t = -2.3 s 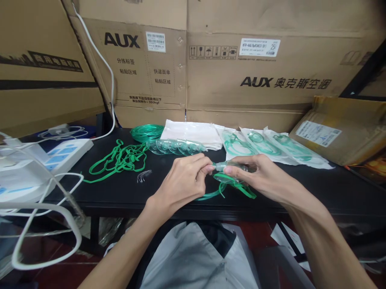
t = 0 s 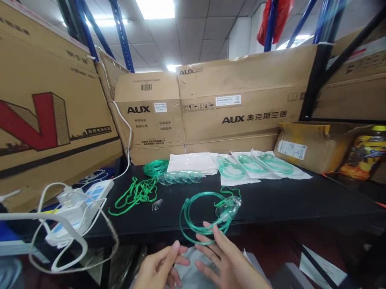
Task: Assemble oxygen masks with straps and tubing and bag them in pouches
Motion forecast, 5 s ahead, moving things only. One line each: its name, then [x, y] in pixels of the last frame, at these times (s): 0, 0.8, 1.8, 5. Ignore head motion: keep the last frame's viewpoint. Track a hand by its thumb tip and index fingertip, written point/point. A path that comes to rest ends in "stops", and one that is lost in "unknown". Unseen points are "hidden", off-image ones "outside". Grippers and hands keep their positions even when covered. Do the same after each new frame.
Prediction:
clear oxygen mask with green strap: [229, 208] [215, 209] [231, 207] [241, 225]
coiled green tubing: [203, 217] [206, 235] [232, 231] [249, 244]
white packaging pouch: [192, 163] [192, 163] [192, 163] [215, 188]
right hand: [217, 222]/[205, 225] [215, 236]/[216, 251] [220, 223]/[212, 224] [248, 242]/[236, 265]

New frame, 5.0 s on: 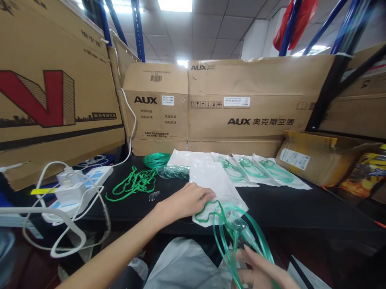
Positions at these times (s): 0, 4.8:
white packaging pouch: [214, 186] [282, 167]
left hand: [213, 195]/[212, 204] [199, 247]/[206, 250]
right hand: [241, 243]/[227, 265] [211, 175]/[204, 159]

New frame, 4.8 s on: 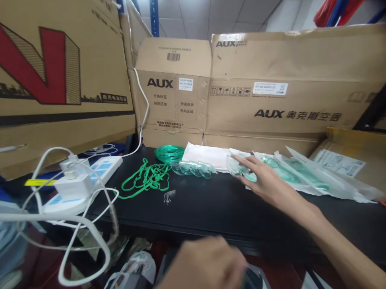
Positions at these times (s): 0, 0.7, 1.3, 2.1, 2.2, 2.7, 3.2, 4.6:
clear oxygen mask shell: [239, 166] [245, 205] [243, 198] [243, 202] [243, 201] [249, 192] [249, 177] [255, 187]
metal nose clip: hidden hidden [216, 196] [224, 189] [225, 188] [230, 183] [239, 168] [249, 180]
left hand: [236, 277]/[242, 279] [177, 189]/[176, 192] [217, 187]/[218, 191] [229, 195]/[231, 204] [232, 197]/[233, 203] [234, 188]/[223, 183] [241, 175]/[236, 184] [244, 187]/[248, 181]
right hand: [239, 176]/[231, 155] [248, 210]/[237, 192] [247, 202]/[237, 184] [243, 206]/[236, 191] [243, 206]/[236, 191] [248, 198]/[239, 185] [256, 172]/[244, 165] [256, 183]/[253, 184]

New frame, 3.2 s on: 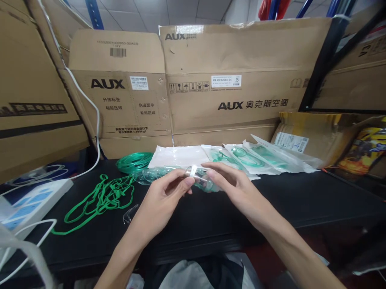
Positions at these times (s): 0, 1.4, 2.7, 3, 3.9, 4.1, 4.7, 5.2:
clear oxygen mask shell: [203, 179] [207, 189] [200, 201] [198, 200] [194, 188] [197, 198] [203, 204] [201, 206]
metal nose clip: [193, 171] [201, 182] [201, 197] [199, 199] [193, 196] [192, 195] [195, 203] [193, 204]
left hand: [194, 178]/[193, 189] [198, 191]/[203, 184] [202, 198]/[200, 201] [200, 197]/[195, 201] [191, 179]/[185, 189] [188, 181]/[182, 200] [122, 188]/[122, 187] [117, 186]/[121, 188]
right hand: [207, 172]/[200, 166] [207, 185]/[205, 187] [203, 201]/[206, 197] [201, 198]/[204, 202] [192, 196]/[182, 176] [202, 205]/[190, 188] [207, 211]/[198, 192] [205, 211]/[196, 193]

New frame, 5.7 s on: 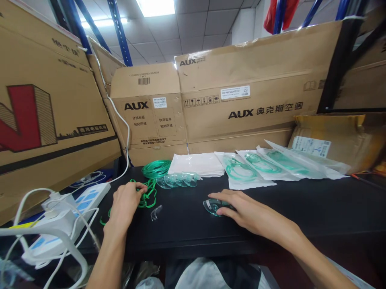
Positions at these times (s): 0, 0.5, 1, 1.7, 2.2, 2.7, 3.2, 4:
clear oxygen mask shell: [215, 206] [217, 207] [235, 201] [231, 195] [229, 184] [227, 185] [228, 185] [222, 185]
metal nose clip: [209, 205] [210, 206] [228, 199] [222, 191] [221, 176] [220, 178] [221, 176] [216, 176]
green elastic strap: [147, 193] [151, 165] [203, 209] [203, 209] [201, 210] [204, 210] [206, 210] [204, 215]
left hand: [145, 188]/[146, 189] [151, 162]/[149, 156] [204, 193]/[204, 192] [211, 209]/[211, 215] [213, 192]/[216, 191] [208, 189]/[215, 190] [218, 192]/[219, 192] [218, 192]/[219, 188]
right hand: [220, 213]/[211, 196] [222, 212]/[213, 197] [238, 205]/[229, 194] [231, 197]/[224, 187] [225, 184]/[224, 179] [224, 186]/[222, 180] [226, 185]/[224, 179] [223, 188]/[218, 177]

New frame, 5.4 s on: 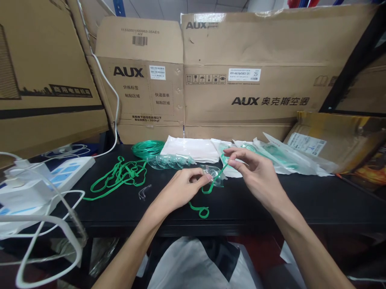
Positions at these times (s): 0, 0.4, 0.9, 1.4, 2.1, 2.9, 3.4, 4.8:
clear oxygen mask shell: [212, 177] [211, 173] [214, 170] [215, 169] [219, 169] [211, 172] [208, 182] [198, 176]
green elastic strap: [202, 197] [199, 205] [201, 207] [201, 201] [205, 186] [206, 187] [200, 185] [209, 168]
left hand: [213, 175]/[204, 189] [210, 172]/[201, 186] [211, 200]/[199, 213] [208, 212]/[203, 217] [200, 168]/[201, 169] [202, 170]/[206, 161] [206, 174]/[210, 167] [201, 177]/[204, 171]
right hand: [230, 160]/[230, 165] [217, 173]/[217, 159] [214, 176]/[214, 165] [214, 176]/[215, 165] [219, 181]/[220, 163] [212, 184]/[211, 168] [213, 174]/[208, 173] [234, 155]/[232, 159]

